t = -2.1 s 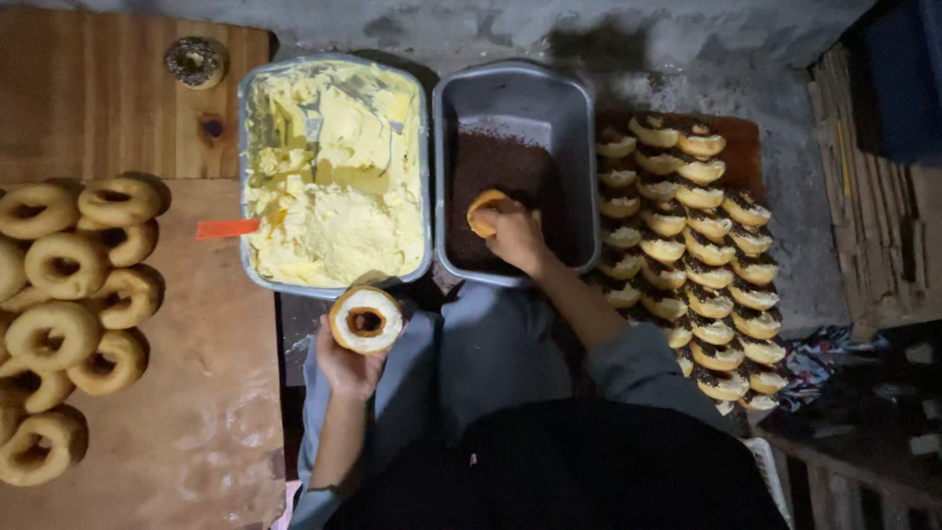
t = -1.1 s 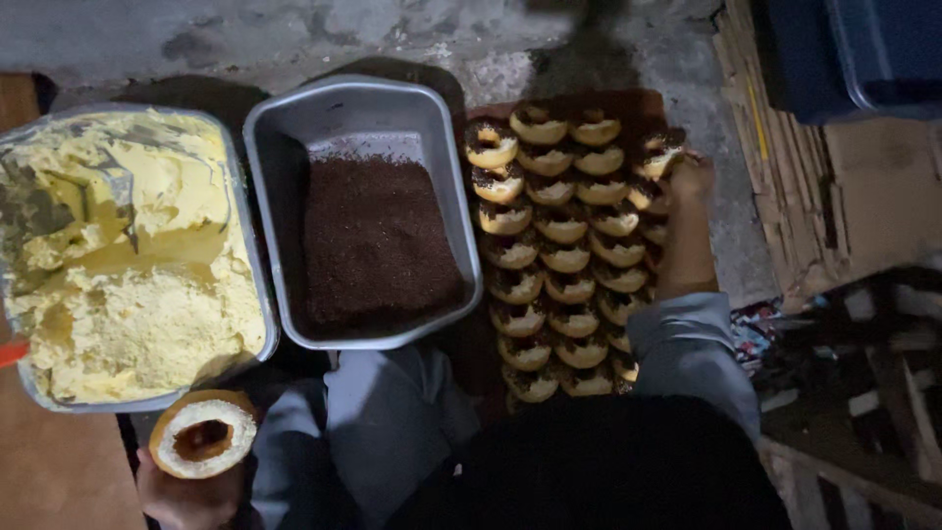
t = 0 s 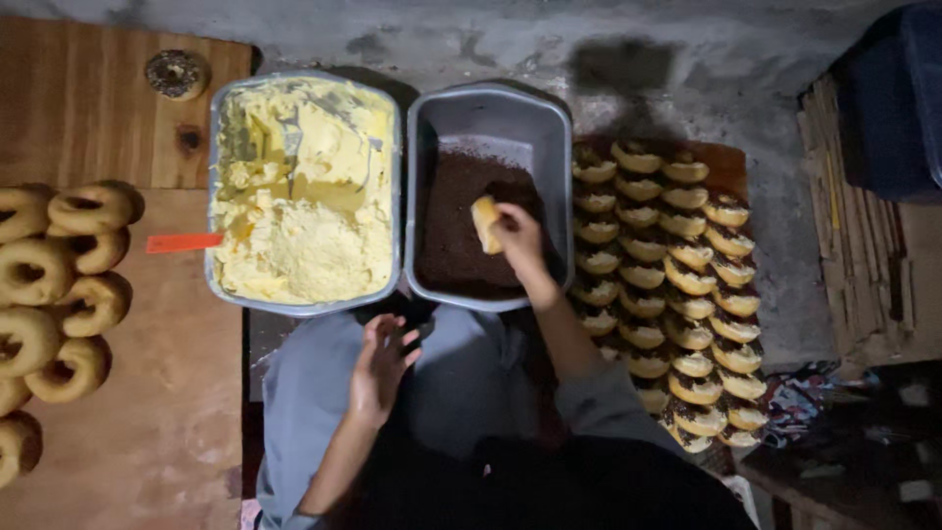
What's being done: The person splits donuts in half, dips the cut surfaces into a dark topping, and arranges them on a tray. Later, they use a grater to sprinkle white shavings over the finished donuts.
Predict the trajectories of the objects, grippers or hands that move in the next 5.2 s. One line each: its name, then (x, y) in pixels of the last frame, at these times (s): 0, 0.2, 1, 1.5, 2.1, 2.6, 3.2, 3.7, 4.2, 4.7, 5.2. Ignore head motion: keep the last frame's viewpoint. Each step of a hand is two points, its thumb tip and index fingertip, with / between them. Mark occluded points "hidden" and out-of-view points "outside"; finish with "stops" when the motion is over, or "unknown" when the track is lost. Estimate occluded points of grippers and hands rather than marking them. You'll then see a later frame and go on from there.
ring donut: (487, 224) (462, 238) (727, 201) (720, 176) (712, 182) stops
ring donut: outside outside outside outside outside outside outside outside outside outside (16, 336)
ring donut: (19, 342) (19, 342) (19, 342) (19, 342) (19, 342) (19, 342) (19, 342) (19, 342) (19, 342) (19, 342) (124, 366)
left hand: (369, 333)/(390, 315) (354, 343)/(376, 327) (546, 361)/(535, 351) (552, 360)/(538, 354) (553, 358)/(538, 351) (553, 360)/(538, 354) (549, 363)/(537, 355) (427, 353)/(428, 351) outside outside (65, 324)/(26, 317)
right hand: (487, 233)/(484, 217) (462, 253)/(456, 233) (749, 208)/(751, 200) (732, 166)/(750, 160) (568, 207)/(607, 175) (571, 196)/(616, 165) (578, 177)/(622, 146) (483, 355)/(495, 336) (434, 395)/(443, 358) (434, 388)/(450, 354) (359, 371)/(366, 341)

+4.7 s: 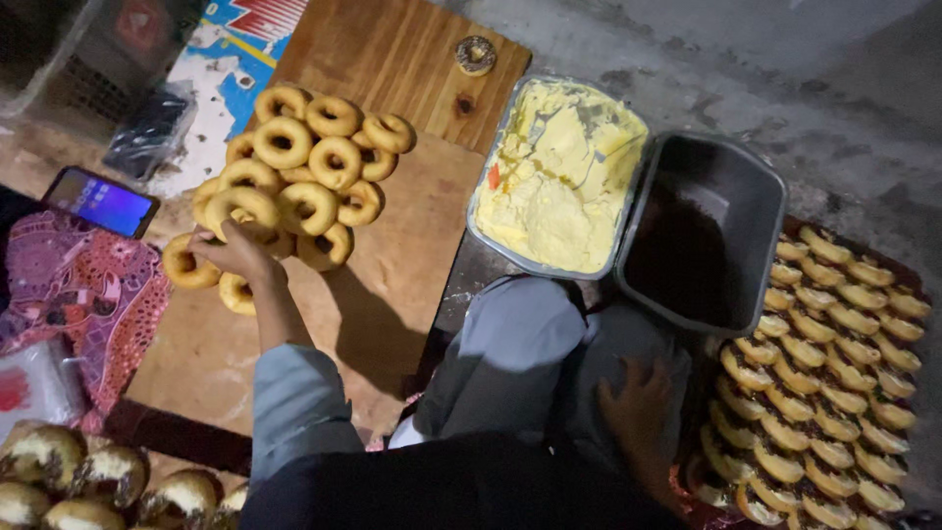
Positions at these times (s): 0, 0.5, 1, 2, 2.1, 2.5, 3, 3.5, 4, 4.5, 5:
ring donut: (243, 215) (350, 223) (484, 292) (529, 252) (545, 245) (572, 278) (643, 263) (753, 286) (795, 205) (801, 208) (796, 198)
ring donut: (306, 208) (369, 275) (461, 296) (494, 287) (506, 293) (538, 297) (537, 316) (526, 302) (536, 299) (551, 302) (668, 271)
left hand: (228, 222)/(215, 229) (349, 228)/(325, 214) (440, 272)/(461, 267) (463, 269)/(489, 263) (472, 273)/(497, 267) (502, 274)/(531, 266) (500, 305)/(524, 300) (486, 296)/(508, 288) (492, 299)/(517, 287) (510, 301)/(532, 291) (583, 306)/(590, 306)
right hand: (602, 382)/(628, 357) (552, 342)/(570, 319) (485, 308)/(497, 279) (510, 288)/(513, 260) (521, 281)/(526, 252) (558, 318)/(566, 278) (634, 265)/(639, 244) (779, 304)/(773, 276) (822, 216)/(827, 208) (807, 212)/(813, 205) (674, 270)/(654, 259)

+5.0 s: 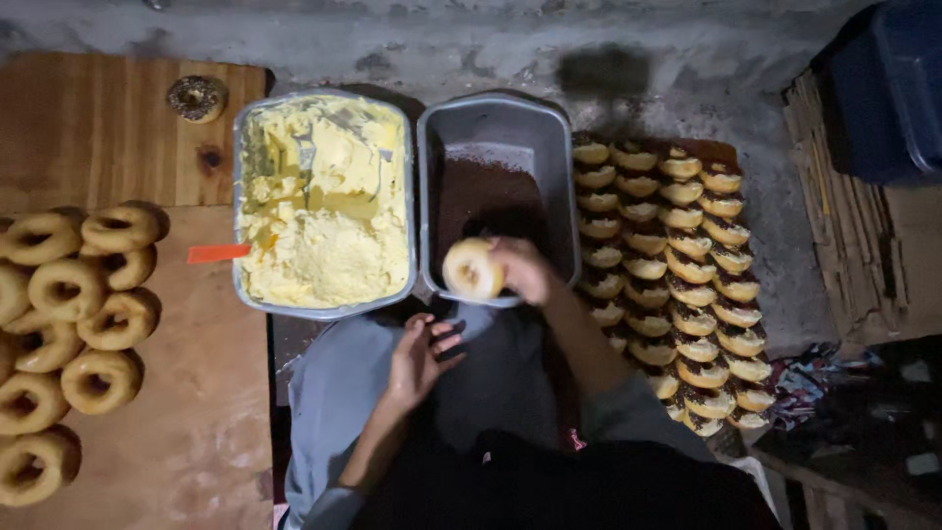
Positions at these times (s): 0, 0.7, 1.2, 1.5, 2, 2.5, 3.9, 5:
ring donut: (474, 271) (530, 256) (708, 184) (707, 146) (700, 152) (863, 440) stops
wooden tray of topped donuts: (670, 287) (670, 287) (670, 287) (670, 287) (670, 287) (660, 283) (640, 273) (712, 455)
left hand: (420, 330)/(431, 325) (530, 364)/(523, 347) (543, 349)/(529, 344) (547, 347)/(533, 343) (544, 342)/(529, 341) (529, 350)/(517, 341) (517, 366)/(519, 369) (611, 398)/(636, 415)
right hand: (490, 262)/(473, 255) (554, 247)/(544, 235) (742, 189)/(738, 179) (738, 139)/(733, 138) (720, 159)/(724, 169) (575, 419)/(579, 404) (602, 418)/(612, 407) outside

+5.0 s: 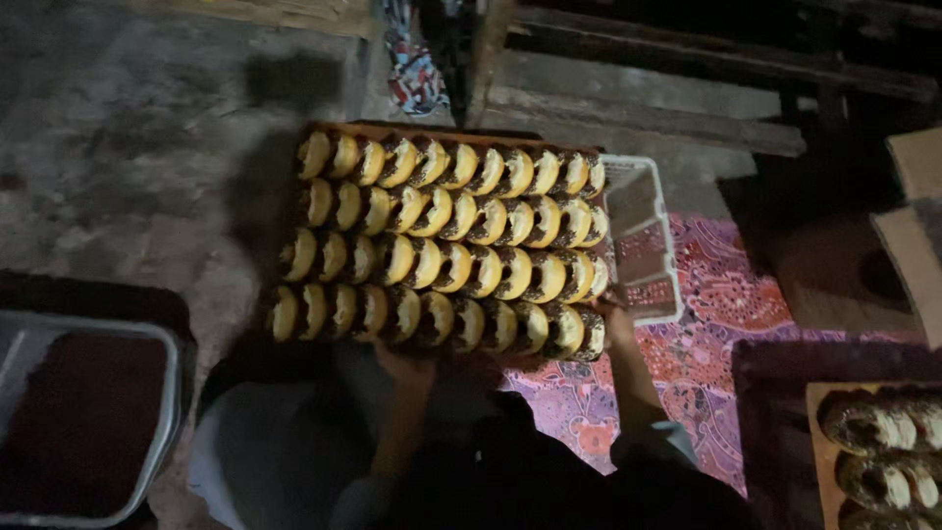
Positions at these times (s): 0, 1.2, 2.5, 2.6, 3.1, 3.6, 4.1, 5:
wooden tray of topped donuts: (445, 243) (551, 209) (586, 190) stops
small metal grater: hidden hidden (667, 508) (667, 508) (667, 508) (719, 518) (553, 342) (98, 341)
pale block of cheese: hidden hidden (672, 528) (672, 528) outside outside (575, 303) (482, 342)
left hand: (371, 335)/(396, 306) (419, 322)/(439, 312) (404, 285)/(441, 281) (411, 282)/(445, 282) (443, 271)/(474, 272) (446, 286)/(463, 283) (555, 390)/(530, 306) (151, 371)/(115, 355)
right hand: (592, 296)/(587, 282) (737, 269)/(726, 268) (625, 352)/(621, 347) (642, 415)/(648, 410) (673, 518)/outside (720, 518)/(735, 524) (591, 332)/(580, 322) (505, 336)/(499, 321)

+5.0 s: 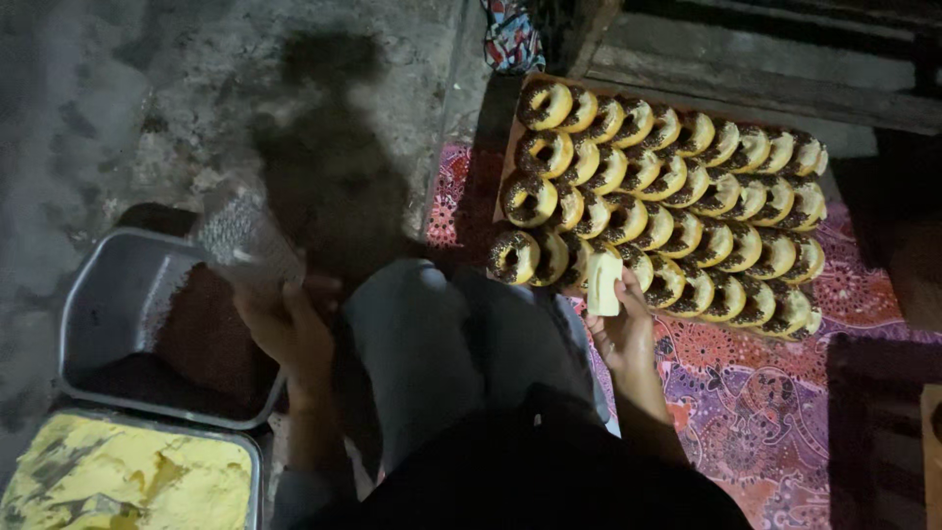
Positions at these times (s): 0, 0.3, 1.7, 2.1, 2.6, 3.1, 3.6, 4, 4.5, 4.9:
small metal grater: (247, 244) (357, 199) (436, 168) (526, 256) (552, 264) (554, 252) (558, 254) (558, 302) (579, 268) (587, 256)
pale block of cheese: (603, 284) (615, 294) (635, 283) (620, 288) (567, 258) (562, 231) (565, 232) (567, 233) (602, 247) (594, 231)
left hand: (293, 278)/(260, 260) (382, 237)/(364, 232) (449, 205)/(447, 193) (515, 288)/(520, 295) (557, 305)/(554, 294) (556, 284)/(566, 304) (565, 293)/(571, 304) (563, 338)/(569, 349) (579, 302)/(581, 322) (591, 287)/(593, 294)
right hand: (621, 280)/(614, 264) (634, 294)/(628, 276) (651, 283)/(640, 266) (619, 289)/(629, 264) (573, 264)/(583, 241) (551, 243)/(571, 226) (554, 236)/(573, 221) (564, 250)/(582, 224) (608, 249)/(619, 228) (587, 233)/(608, 215)

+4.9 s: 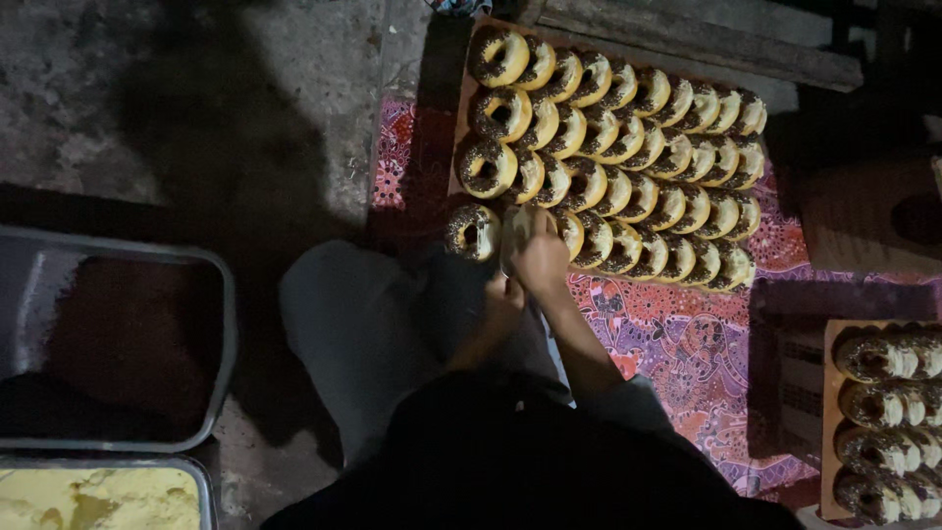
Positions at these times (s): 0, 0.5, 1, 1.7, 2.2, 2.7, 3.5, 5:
small metal grater: (514, 247) (523, 321) (540, 237) (558, 254) (551, 272) (599, 245) (618, 276) (618, 320)
pale block of cheese: (524, 227) (553, 231) (557, 220) (595, 237) (572, 226) (625, 239) (672, 244) (656, 232)
left hand: (517, 277)/(519, 283) (519, 343)/(516, 346) (543, 272)/(547, 274) (557, 292)/(554, 303) (555, 303)/(547, 312) (594, 278)/(595, 284) (607, 313)/(601, 318) (600, 341)/(600, 342)
right hand: (515, 226)/(535, 207) (561, 232)/(567, 213) (549, 225)/(568, 207) (598, 237)/(611, 216) (570, 226)/(582, 207) (624, 242)/(642, 222) (676, 240)/(686, 226) (659, 231)/(673, 215)

